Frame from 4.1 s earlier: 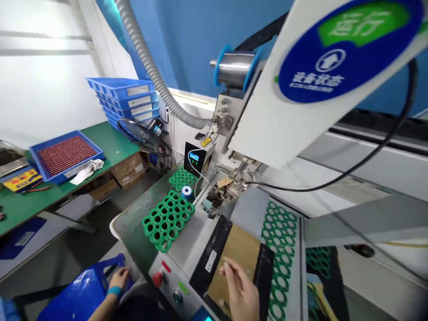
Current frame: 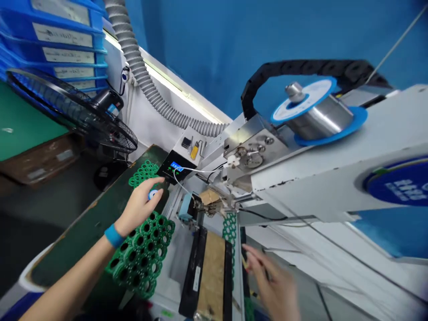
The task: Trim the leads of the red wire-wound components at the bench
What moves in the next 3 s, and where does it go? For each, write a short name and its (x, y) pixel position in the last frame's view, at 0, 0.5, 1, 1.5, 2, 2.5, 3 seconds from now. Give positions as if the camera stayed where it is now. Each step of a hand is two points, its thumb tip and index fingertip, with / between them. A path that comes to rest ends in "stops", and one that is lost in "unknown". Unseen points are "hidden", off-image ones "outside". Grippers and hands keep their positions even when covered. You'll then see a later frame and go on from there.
green circuit board panel with round holes: (142, 250) (147, 250) (145, 254) (185, 288) (215, 276) stops
left hand: (163, 192)/(166, 182) (143, 254)/(134, 237) (135, 265)/(119, 267) (178, 296)/(169, 283) (219, 316)/(219, 280) (217, 307)/(215, 275) (217, 305)/(213, 274)
right hand: (248, 258)/(239, 250) (163, 294)/(161, 273) (187, 309)/(173, 298) (216, 296)/(209, 267) (228, 263)/(227, 251) (227, 264)/(230, 251) (208, 259)/(210, 239)

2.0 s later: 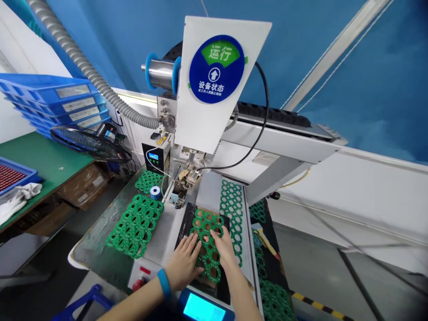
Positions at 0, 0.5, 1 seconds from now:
right hand: (213, 228)/(218, 222) (210, 227)/(217, 219) (195, 228)/(198, 212)

